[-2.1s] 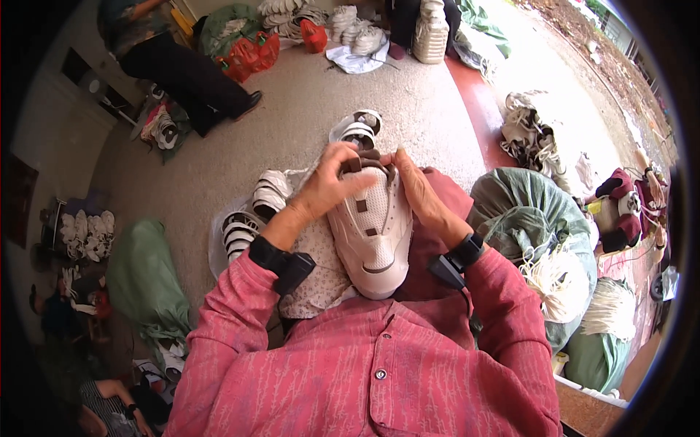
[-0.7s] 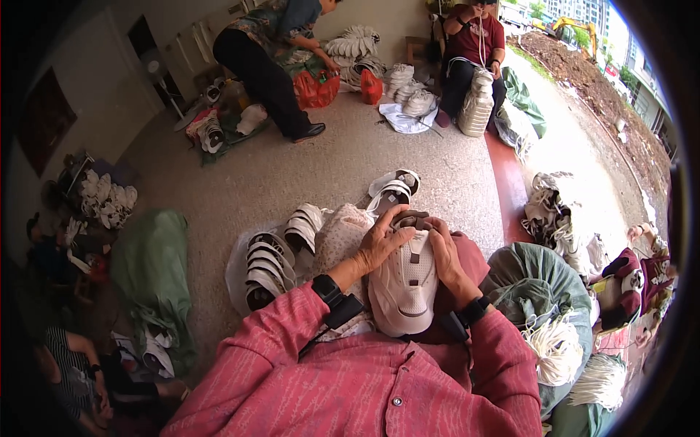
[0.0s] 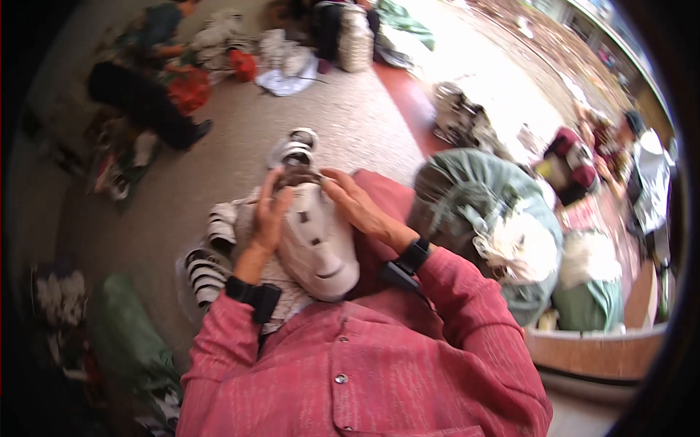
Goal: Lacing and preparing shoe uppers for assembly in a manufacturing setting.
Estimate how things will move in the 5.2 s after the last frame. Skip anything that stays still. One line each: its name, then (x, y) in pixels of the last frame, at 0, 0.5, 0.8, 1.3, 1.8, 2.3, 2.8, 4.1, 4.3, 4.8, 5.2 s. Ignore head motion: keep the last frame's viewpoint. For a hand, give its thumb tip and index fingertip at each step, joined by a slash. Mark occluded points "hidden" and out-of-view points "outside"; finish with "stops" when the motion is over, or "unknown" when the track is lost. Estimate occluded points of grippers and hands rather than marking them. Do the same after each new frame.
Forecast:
white shoe upper with brown trim: (315, 235) (321, 235) (317, 230) (308, 242) (270, 256) stops
bundle of white shoelaces: (518, 247) (524, 251) (523, 246) (527, 250) (497, 229) (410, 285) (416, 261) (509, 248) stops
single flat white shoelace: hidden hidden hidden hidden hidden hidden (333, 239) (306, 218) (310, 204) (309, 236) (318, 240)
left hand: (289, 191)/(283, 169) (285, 183)/(283, 166) (280, 180)/(277, 165) (294, 186)/(287, 167) (411, 244)/(428, 188) (410, 259)/(414, 277) (280, 234)/(302, 256) (300, 225)/(327, 240) (193, 219)/(211, 259) (122, 263)/(129, 270) (126, 252)/(130, 236)
right hand: (335, 186)/(327, 175) (509, 241)/(508, 234) (493, 252)/(493, 244) (489, 234)/(491, 239) (503, 242)/(499, 244) (443, 304)/(431, 254) (437, 266)/(447, 247) (352, 239)/(328, 187) (431, 197)/(430, 221) (537, 193)/(531, 187) (572, 210)/(572, 201)

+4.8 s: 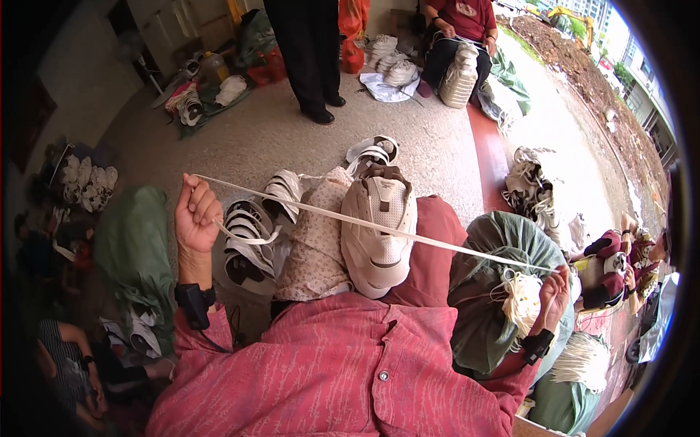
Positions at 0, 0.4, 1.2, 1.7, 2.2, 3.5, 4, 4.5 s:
single flat white shoelace: (377, 227) (376, 236) (391, 260) (387, 244) (394, 252) (371, 236) (384, 257) (387, 258)
left hand: (184, 176)/(191, 184) (189, 169)/(200, 157) (382, 232)/(359, 171) (390, 216)/(373, 159) (395, 222)/(379, 167) (298, 130)/(310, 123) (333, 237)/(331, 234) (388, 208)/(393, 196)
right hand: (568, 273)/(565, 265) (590, 301)/(592, 293) (397, 191)/(400, 178) (411, 176)/(401, 172) (418, 184)/(409, 177) (403, 179)/(409, 168) (444, 221)/(442, 213) (427, 187)/(423, 187)

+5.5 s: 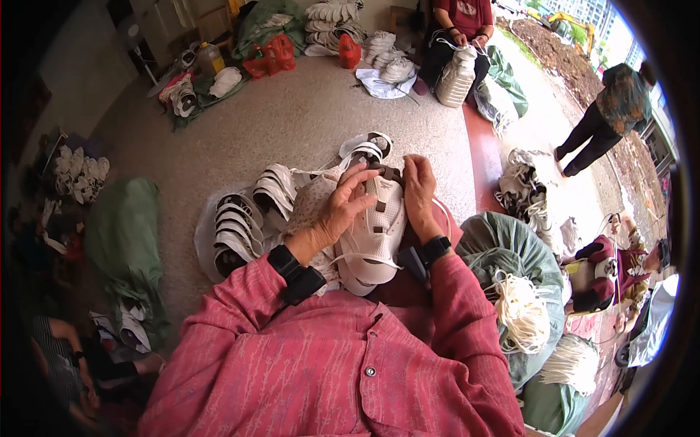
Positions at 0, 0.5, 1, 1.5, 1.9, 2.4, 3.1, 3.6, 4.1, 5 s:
single flat white shoelace: (372, 258) (375, 259) (362, 257) (373, 264) (371, 265) (370, 263) (434, 229) (433, 232) (432, 233) (374, 232)
left hand: (371, 198)/(375, 176) (388, 209)/(381, 160) (393, 210)/(386, 164) (372, 234)/(373, 219) (370, 242)/(374, 231) (371, 239)/(375, 229) (365, 235)/(367, 229) (366, 235)/(366, 228) (365, 233)/(367, 227) (258, 176)/(269, 174)
right hand: (407, 160)/(405, 161) (400, 225)/(400, 224) (380, 258)/(377, 251) (396, 243)/(397, 238) (393, 242)/(395, 238) (388, 240)/(390, 235) (385, 237)/(387, 231) (383, 240)/(387, 236) (381, 243)/(383, 233) (443, 267)/(440, 276)

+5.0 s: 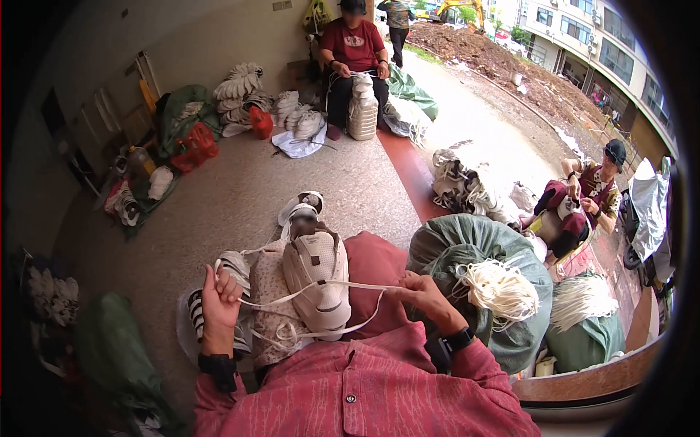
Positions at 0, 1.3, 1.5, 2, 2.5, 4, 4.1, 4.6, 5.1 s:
left hand: (211, 267)/(220, 262) (145, 329)/(141, 320) (151, 328)/(147, 319) (121, 362)/(120, 360) (107, 342)/(114, 349) (223, 290)/(226, 290) (269, 289)/(271, 289) (330, 285)/(333, 275) (329, 287)/(329, 285)
right hand: (397, 288)/(399, 297) (533, 290)/(534, 284) (529, 294)/(539, 285) (472, 252)/(461, 259) (433, 259)/(428, 264) (358, 280)/(356, 277) (351, 288)/(349, 285) (349, 287)/(349, 283) (343, 280)/(347, 268)

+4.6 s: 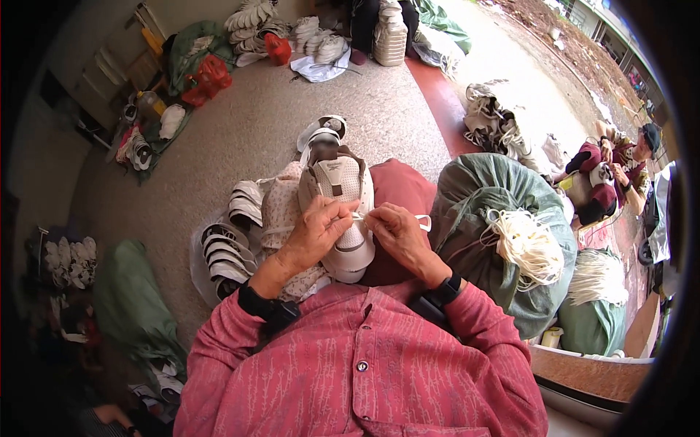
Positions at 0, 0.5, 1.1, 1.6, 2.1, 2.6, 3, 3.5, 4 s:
single flat white shoelace: (357, 216) (354, 221) (360, 217) (344, 217) (337, 221) (345, 218) (340, 218) (337, 217) (389, 225)
left hand: (350, 221)/(354, 210) (349, 224)/(350, 221) (354, 206)/(355, 200) (318, 187)/(317, 180) (325, 223)/(324, 228) (327, 226)/(326, 230) (326, 223)/(322, 229) (328, 220)/(324, 222) (341, 209)/(333, 192)
right hand: (372, 223)/(372, 219) (366, 215)/(371, 201) (366, 217)/(369, 204) (372, 217)/(366, 206) (352, 210)/(350, 202) (369, 190)/(359, 192) (359, 211)/(353, 207) (356, 209)/(352, 205) (356, 201)/(350, 201)

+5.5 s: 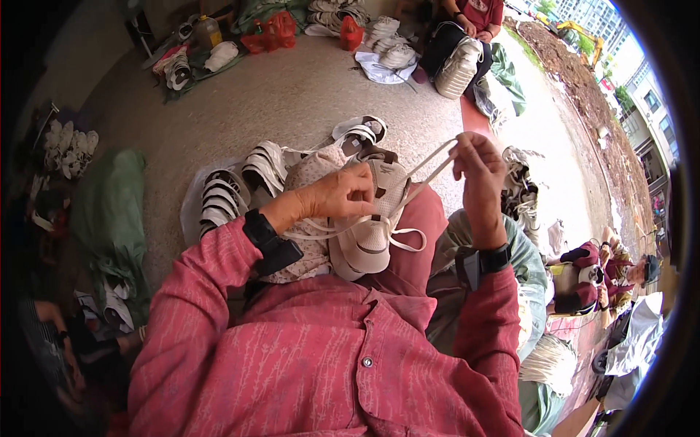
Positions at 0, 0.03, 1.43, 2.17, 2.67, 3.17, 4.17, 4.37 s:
white shoe upper with brown trim: (370, 219) (369, 217) (363, 221) (369, 207) (367, 204) (374, 220) stops
single flat white shoelace: (385, 220) (386, 219) (371, 220) hidden hidden (415, 215) (386, 226) (385, 226)
left hand: (372, 212)/(369, 200) (374, 209)/(373, 196) (382, 175)/(378, 174) (372, 285)/(383, 270) (381, 241)/(382, 236) (405, 287)/(403, 284) (391, 205)/(395, 202) (385, 206)/(389, 199)
right hand: (457, 142)/(451, 141) (453, 144)/(447, 143) (381, 165)/(379, 164) unknown

